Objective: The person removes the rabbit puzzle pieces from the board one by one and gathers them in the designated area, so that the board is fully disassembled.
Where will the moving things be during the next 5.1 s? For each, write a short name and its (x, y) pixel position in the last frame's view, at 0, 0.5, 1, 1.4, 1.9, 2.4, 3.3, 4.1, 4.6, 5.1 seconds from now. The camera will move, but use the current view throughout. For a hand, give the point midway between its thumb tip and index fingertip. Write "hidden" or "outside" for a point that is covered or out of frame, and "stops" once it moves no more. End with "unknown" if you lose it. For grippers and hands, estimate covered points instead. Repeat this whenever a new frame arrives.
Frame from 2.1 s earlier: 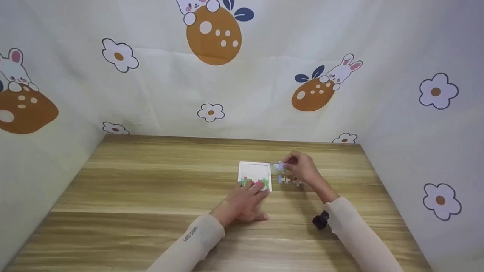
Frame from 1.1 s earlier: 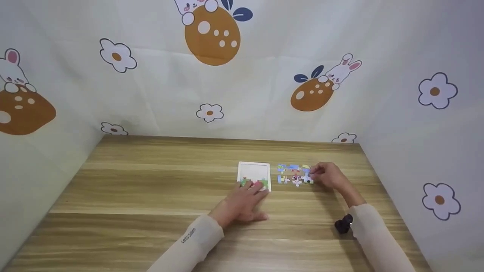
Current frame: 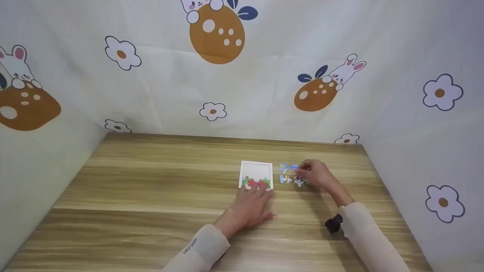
green corner puzzle piece: (246, 181) (246, 181) (246, 181) (246, 181) (245, 181) (244, 181) (272, 179) (283, 192) stops
right hand: (293, 173) (269, 170) (252, 172) (246, 177) (243, 179) (244, 178) (272, 175) (283, 192) (283, 190) (281, 187)

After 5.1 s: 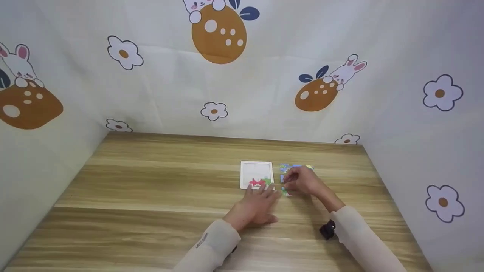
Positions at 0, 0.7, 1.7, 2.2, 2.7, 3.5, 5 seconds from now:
red puzzle piece: (257, 182) (257, 182) (257, 183) (264, 174) (292, 181) (297, 191) (296, 192)
left hand: (276, 208) (275, 208) (275, 208) (275, 208) (275, 208) (275, 208) (242, 200)
right hand: (281, 186) (261, 177) (257, 182) (265, 174) (293, 181) (299, 192) (270, 181)

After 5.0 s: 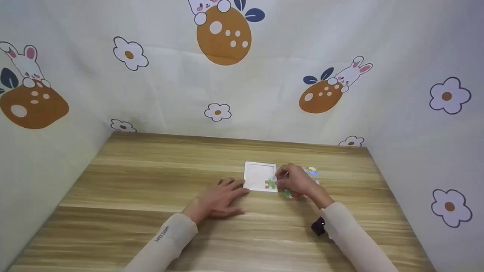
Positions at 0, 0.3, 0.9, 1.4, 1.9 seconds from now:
green and red corner puzzle piece: (270, 184) (270, 184) (269, 183) (269, 183) (291, 181)
right hand: (273, 182) (267, 185) (267, 185) (269, 181) (292, 178)

